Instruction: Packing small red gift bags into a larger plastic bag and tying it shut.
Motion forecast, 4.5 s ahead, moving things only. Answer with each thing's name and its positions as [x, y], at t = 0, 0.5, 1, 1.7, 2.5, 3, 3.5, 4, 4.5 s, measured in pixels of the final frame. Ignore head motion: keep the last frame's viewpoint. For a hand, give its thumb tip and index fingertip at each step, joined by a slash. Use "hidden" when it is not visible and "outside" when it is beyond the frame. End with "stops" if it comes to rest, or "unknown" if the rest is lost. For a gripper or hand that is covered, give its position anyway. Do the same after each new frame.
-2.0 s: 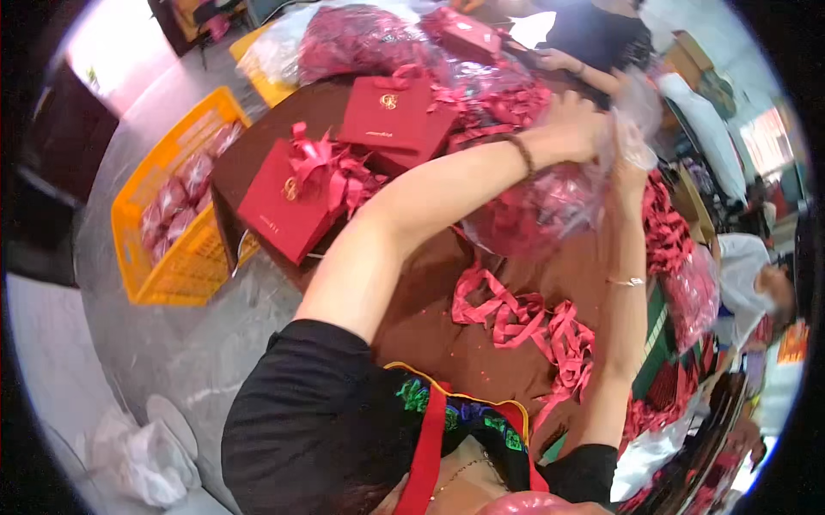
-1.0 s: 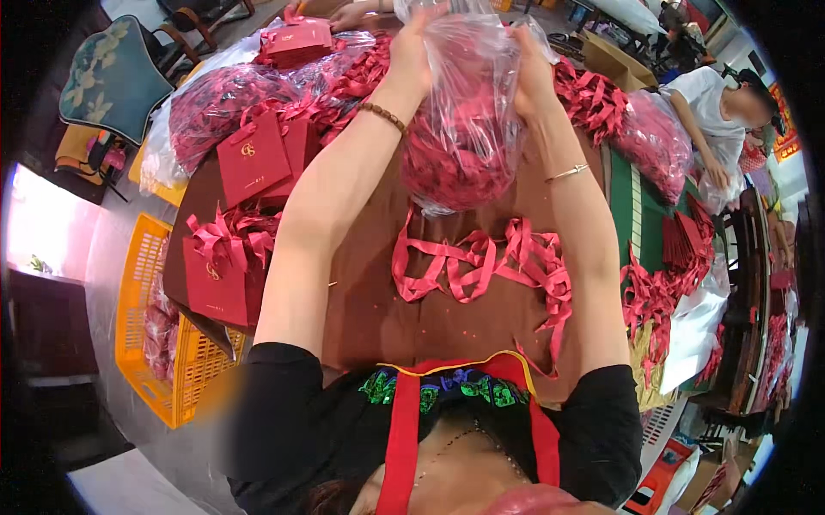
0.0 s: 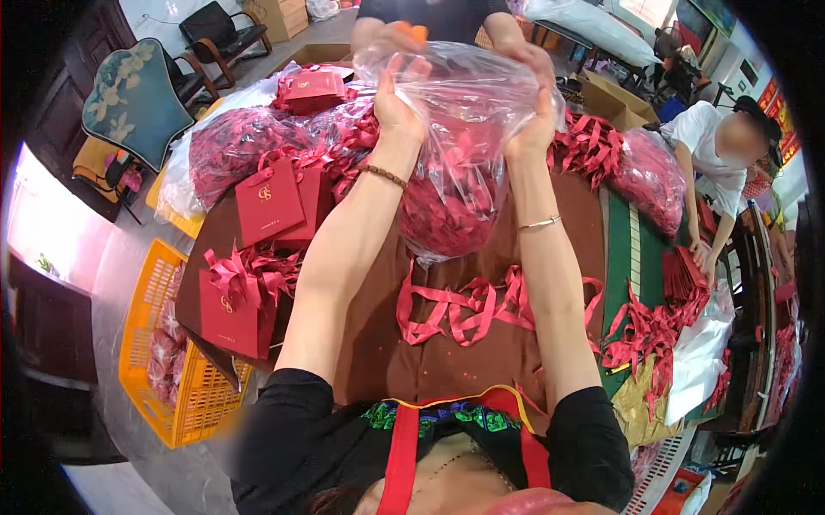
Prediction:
clear plastic bag of red gift bags: [458, 161] [455, 159] [415, 173] [413, 166] [429, 163] stops
stack of red gift bags with ribbon handles: [240, 303] [240, 303] [240, 303] [240, 303] [238, 307] [229, 314] [351, 276] [343, 272] [332, 276]
left hand: [377, 66]/[399, 54] [373, 65]/[392, 51] [330, 60]/[353, 50] [338, 56]/[348, 53] [228, 302]/[227, 281] [226, 328]/[214, 291] [282, 266]/[318, 251] [286, 264]/[309, 248] [321, 266]/[323, 250]
right hand: [542, 86]/[528, 71] [552, 83]/[537, 66] [495, 57]/[472, 49] [454, 76]/[450, 76] [277, 324]/[279, 309] [254, 324]/[265, 276] [384, 289]/[378, 277] [378, 282]/[375, 264] [349, 268]/[352, 242]

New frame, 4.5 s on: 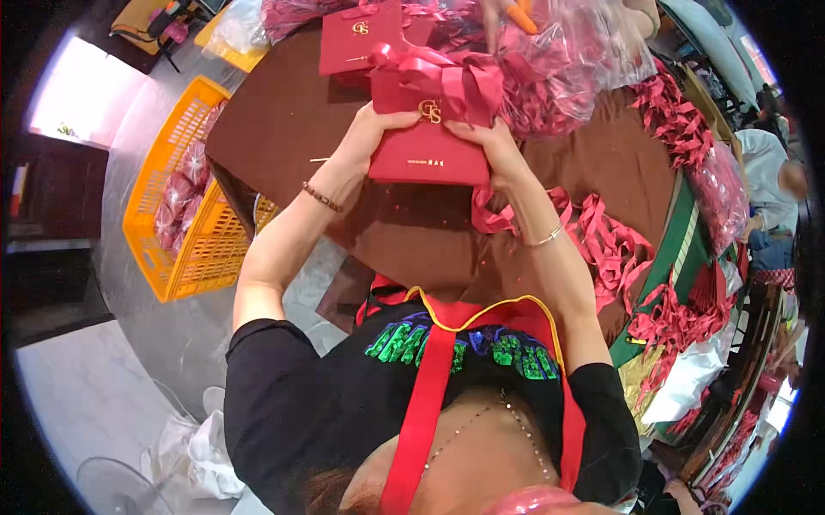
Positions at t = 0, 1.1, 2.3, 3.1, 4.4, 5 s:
clear plastic bag of red gift bags: [561, 71] [561, 71] [543, 79] [562, 93] [617, 85] [617, 85]
stack of red gift bags with ribbon handles: [432, 126] [446, 153] [411, 163] [452, 90] [508, 71] [534, 11]
left hand: [416, 115]/[419, 101] [422, 148]/[420, 114] [365, 167]/[350, 124] [395, 71]/[385, 31] [509, 40]/[586, 18] outside
right hand: [452, 124]/[455, 103] [473, 163]/[490, 114] [551, 55]/[555, 52] [562, 64]/[553, 36] [531, 86]/[579, 47] [551, 34]/[587, 26]

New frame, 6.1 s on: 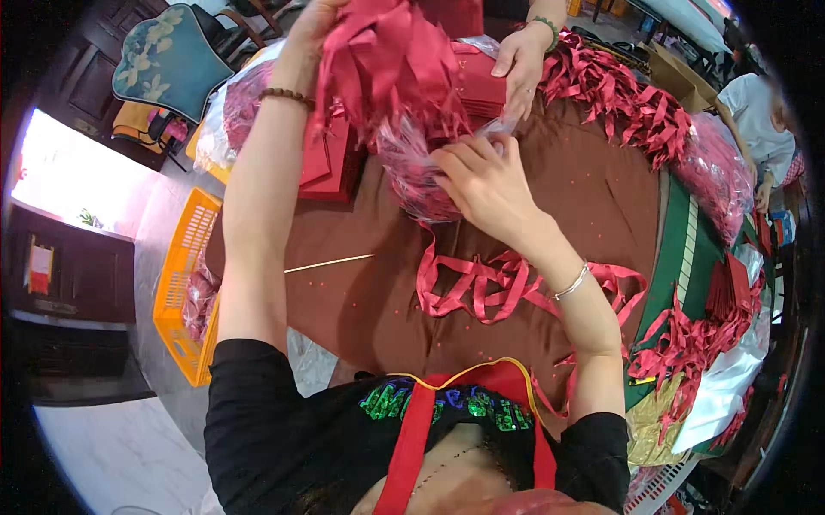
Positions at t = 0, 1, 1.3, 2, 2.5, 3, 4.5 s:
clear plastic bag of red gift bags: [425, 170] [429, 179] [433, 179] [437, 177] [435, 166] [439, 160] [426, 149]
stack of red gift bags with ribbon handles: [393, 54] [419, 78] [423, 81] [421, 87] [405, 98] [391, 84] [411, 115]
left hand: outside [415, 36]/[416, 44] [415, 42]/[421, 55] [414, 53]/[421, 35] [369, 51]/[377, 49] [372, 42]/[380, 38] [416, 63]/[422, 44]
right hand: [435, 182]/[431, 162] [467, 167]/[462, 147] [472, 173]/[471, 148] [506, 170]/[508, 145] [493, 98]/[482, 104] [467, 46]/[470, 45] [428, 38]/[418, 50]

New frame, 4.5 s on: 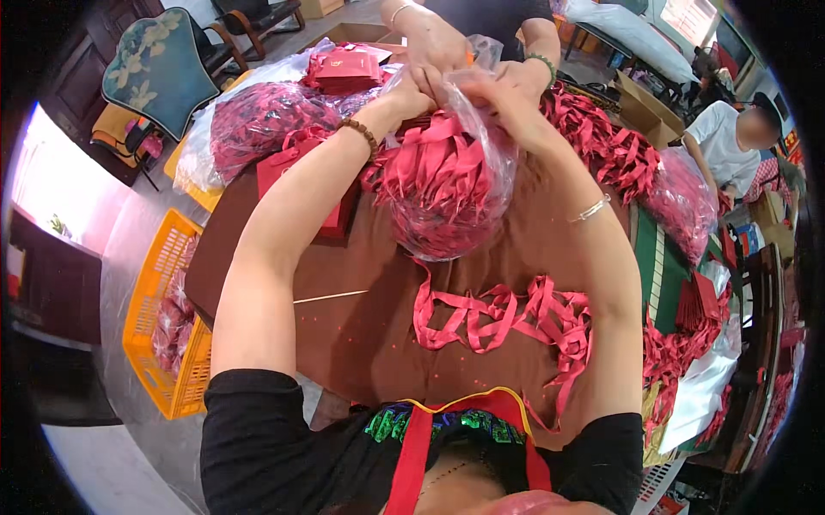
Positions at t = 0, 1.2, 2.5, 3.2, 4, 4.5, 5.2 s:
clear plastic bag of red gift bags: [451, 187] [443, 192] [458, 176] [453, 176] [476, 297] [467, 292] [478, 289]
stack of red gift bags with ribbon handles: [432, 152] [448, 144] [448, 144] [458, 148] hidden hidden hidden
left hand: [442, 104]/[450, 86] [375, 154]/[375, 152] [471, 45]/[478, 55] [360, 60]/[374, 48] [398, 103]/[452, 87] [485, 168]/[472, 122] [415, 123]/[433, 132]
right hand: [471, 86]/[452, 93] [466, 96]/[463, 115] [483, 96]/[471, 91] [577, 72]/[529, 61] [442, 246]/[452, 226] [444, 238]/[444, 220] [530, 195]/[502, 197]

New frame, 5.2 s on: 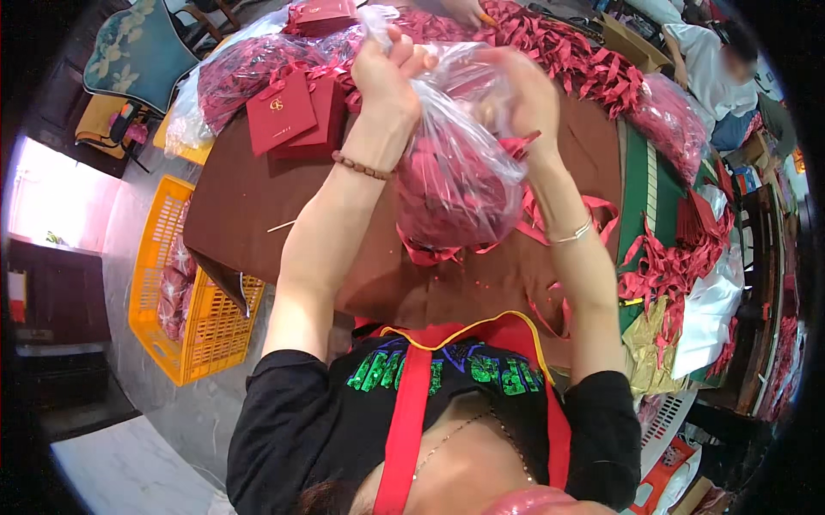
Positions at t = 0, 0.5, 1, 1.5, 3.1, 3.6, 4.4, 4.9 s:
left hand: [385, 26]/[400, 30] [459, 17]/[486, 29] [503, 86]/[506, 84] [490, 68]/[493, 73] [475, 25]/[482, 28] outside [540, 54]/[525, 65] [449, 54]/[456, 49]
right hand: [493, 62]/[470, 72] [598, 66]/[570, 41] [477, 11]/[469, 10] [479, 94]/[465, 58] [481, 64]/[480, 45] [485, 60]/[463, 42] [459, 58]/[448, 54] [459, 55]/[451, 58]

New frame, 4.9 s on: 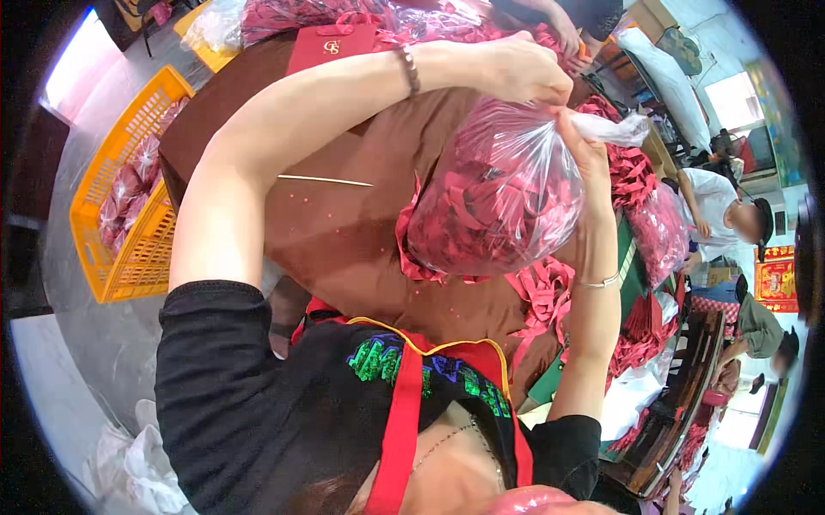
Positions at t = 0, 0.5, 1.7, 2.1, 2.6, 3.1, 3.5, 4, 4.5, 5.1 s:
clear plastic bag of red gift bags: [500, 191] [499, 201] [499, 190] [500, 191] [502, 185] [493, 181] [506, 260] [469, 314] [519, 283] [521, 274]
left hand: [548, 104]/[552, 101] [588, 145]/[587, 130] [586, 100]/[574, 96] [582, 99]/[545, 78] [561, 93]/[532, 75] [515, 89]/[487, 84] [676, 114]/[659, 164] [558, 327]/[520, 292] [477, 319]/[470, 267] [510, 293]/[474, 269]
right hand: [562, 115]/[549, 110] [581, 117]/[570, 106] [579, 132]/[583, 122] [573, 134]/[576, 125] [591, 147]/[581, 143] [581, 178]/[579, 170] [699, 264]/[680, 234] [562, 369]/[576, 350] [593, 347]/[580, 356] [572, 316]/[574, 314]

